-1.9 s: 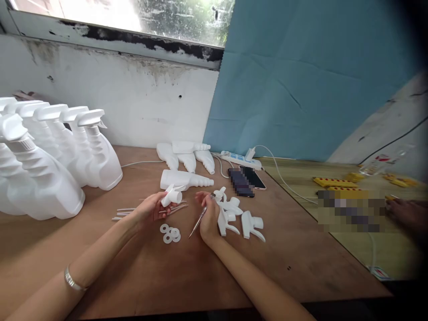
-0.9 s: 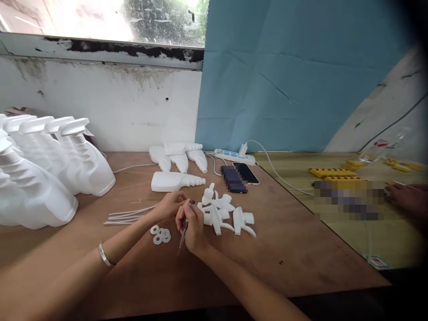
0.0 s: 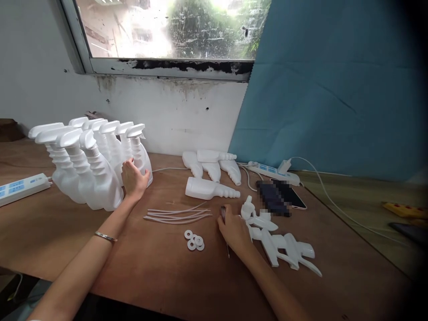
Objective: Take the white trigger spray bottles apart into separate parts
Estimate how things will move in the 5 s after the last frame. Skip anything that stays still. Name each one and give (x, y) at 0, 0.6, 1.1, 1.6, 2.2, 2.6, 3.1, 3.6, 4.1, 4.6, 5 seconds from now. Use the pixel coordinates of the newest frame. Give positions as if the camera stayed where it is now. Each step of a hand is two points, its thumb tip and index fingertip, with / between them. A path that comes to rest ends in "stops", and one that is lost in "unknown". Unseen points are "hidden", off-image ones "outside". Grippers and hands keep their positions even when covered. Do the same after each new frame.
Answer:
clear-handled screwdriver: (225, 227) (222, 230) (219, 220) stops
white plastic bottle: (141, 161) (156, 166) (191, 205) (198, 203) (199, 196) (196, 198) (175, 181) (160, 172) (170, 166) (171, 166) (173, 166)
white trigger spray head: (136, 132) (164, 137) (244, 204) (251, 207) (251, 207) (246, 207) (278, 210) (252, 227) (216, 251) (197, 242) (187, 224)
thin white dip tube: hidden hidden hidden hidden hidden hidden (238, 194) (229, 198) (218, 204) (230, 191) (230, 208)
left hand: (146, 169)/(134, 158) (158, 174)/(153, 159) (188, 219)/(196, 213) (175, 206)/(170, 189) (172, 201)/(171, 174) (176, 204)/(168, 184) (155, 177)/(159, 188) (151, 176)/(157, 183) (171, 167)/(175, 174) unknown
right hand: (223, 216)/(224, 211) (214, 209)/(218, 204) (233, 199)/(234, 211) (241, 197)/(244, 210) (241, 196)/(240, 207) (237, 196)/(236, 209) (266, 197)/(260, 199) unknown

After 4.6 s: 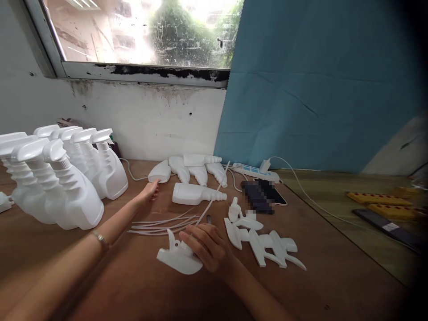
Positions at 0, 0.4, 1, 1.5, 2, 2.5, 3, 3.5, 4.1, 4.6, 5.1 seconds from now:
clear-handled screwdriver: (209, 221) (209, 221) (209, 221) (209, 221) (209, 221) (209, 221) (209, 221) (209, 241) (191, 217) (182, 236) (176, 237)
white trigger spray head: (179, 257) (171, 238) (158, 238) (149, 241) (146, 232) (119, 207) (116, 203) (145, 220) (163, 230) stops
thin white dip tube: (213, 196) (215, 214) (213, 227) (197, 225) (194, 219) (183, 214) (165, 220) hidden hidden hidden hidden
white ring washer: hidden hidden hidden hidden hidden (122, 202) (117, 196) (149, 211) (168, 224) (168, 229) (168, 225)
right hand: (191, 242)/(182, 234) (191, 233)/(181, 217) (175, 247)/(171, 236) (168, 249)/(163, 251) (167, 236)/(158, 233) (155, 225)/(147, 225) (134, 230)/(132, 231) (204, 222)/(214, 225) (197, 215)/(204, 205) (191, 247)/(192, 238) (181, 252)/(175, 255)

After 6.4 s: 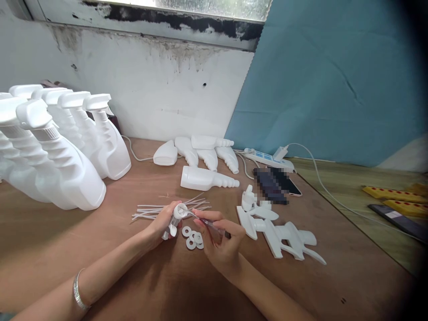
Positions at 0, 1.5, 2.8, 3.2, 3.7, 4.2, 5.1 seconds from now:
clear-handled screwdriver: (208, 224) (213, 212) (213, 237) (213, 246) (212, 249) (211, 253) (209, 250)
white trigger spray head: hidden (173, 230) (179, 201) (217, 194) (233, 196) (238, 209) (238, 209)
white plastic bottle: (112, 150) (112, 150) (112, 150) (112, 150) (112, 150) (112, 150) (123, 156)
white trigger spray head: (98, 103) (98, 103) (98, 103) (98, 103) (98, 103) (98, 103) (127, 108)
right hand: (200, 225)/(214, 228) (212, 209)/(228, 205) (200, 210)/(202, 204) (202, 211)/(202, 211) unknown

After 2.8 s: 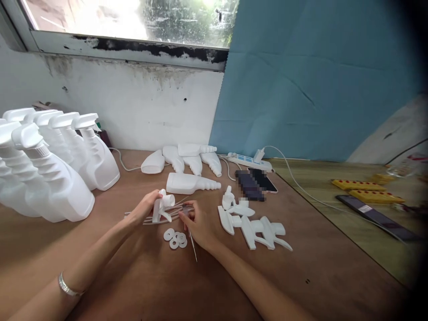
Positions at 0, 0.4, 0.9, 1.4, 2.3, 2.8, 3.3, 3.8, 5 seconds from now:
clear-handled screwdriver: (191, 234) (190, 242) (189, 245) (189, 248) stops
white trigger spray head: (163, 205) (197, 196) (213, 197) (218, 208) stops
white plastic bottle: (102, 162) (102, 162) (102, 162) (102, 162) (111, 168) (172, 190) (184, 189) (167, 202) (197, 178)
white trigger spray head: (86, 122) (86, 122) (86, 122) (86, 122) (111, 125) (108, 149) (124, 139) (129, 135) hidden
left hand: (165, 194)/(163, 200) (203, 187)/(194, 184) (213, 204)/(209, 199) (219, 207)/(209, 200) (126, 135)/(125, 123) (124, 155)/(108, 135) (145, 143)/(155, 138) (148, 139)/(154, 134) unknown

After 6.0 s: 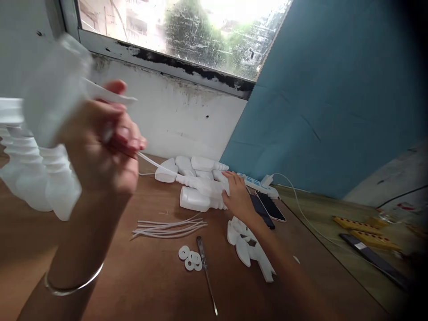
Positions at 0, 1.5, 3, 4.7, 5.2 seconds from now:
clear-handled screwdriver: (205, 269) (205, 269) (205, 269) (206, 247) (217, 239)
white plastic bottle: (206, 187) (219, 189) stops
white trigger spray head: hidden (181, 171) (196, 155) (185, 231) (186, 232)
right hand: (226, 190)/(221, 174) (195, 198)/(188, 209) (192, 225)/(189, 226) (222, 272)/(236, 286) (217, 242)/(226, 237)

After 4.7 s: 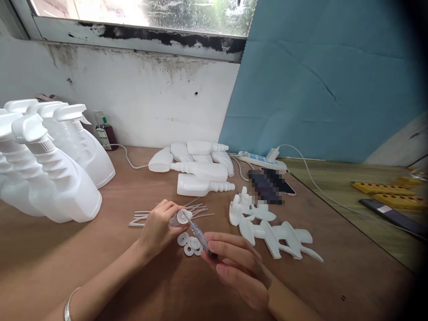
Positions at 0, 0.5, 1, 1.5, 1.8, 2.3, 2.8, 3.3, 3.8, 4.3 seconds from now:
clear-handled screwdriver: (198, 234) (211, 224) (203, 237) (213, 211) (212, 217) (214, 209) (213, 210) stops
white trigger spray head: (179, 218) (181, 220) (181, 221) (181, 221) (181, 223) stops
white ring washer: (183, 217) (185, 219) (185, 221) (184, 221) (185, 223) (187, 225) stops
left hand: (187, 220)/(188, 214) (189, 223)/(189, 215) (186, 222)/(188, 217) (187, 222)/(187, 219) (186, 223)/(188, 219) stops
right hand: (213, 259)/(222, 275) (208, 227)/(215, 222) (198, 236)/(205, 243) (213, 206)/(224, 205) (210, 217)/(222, 214) (217, 198)/(226, 200) (214, 202)/(224, 203) (213, 203)/(221, 205) (215, 205)/(223, 205) (216, 201)/(223, 204)

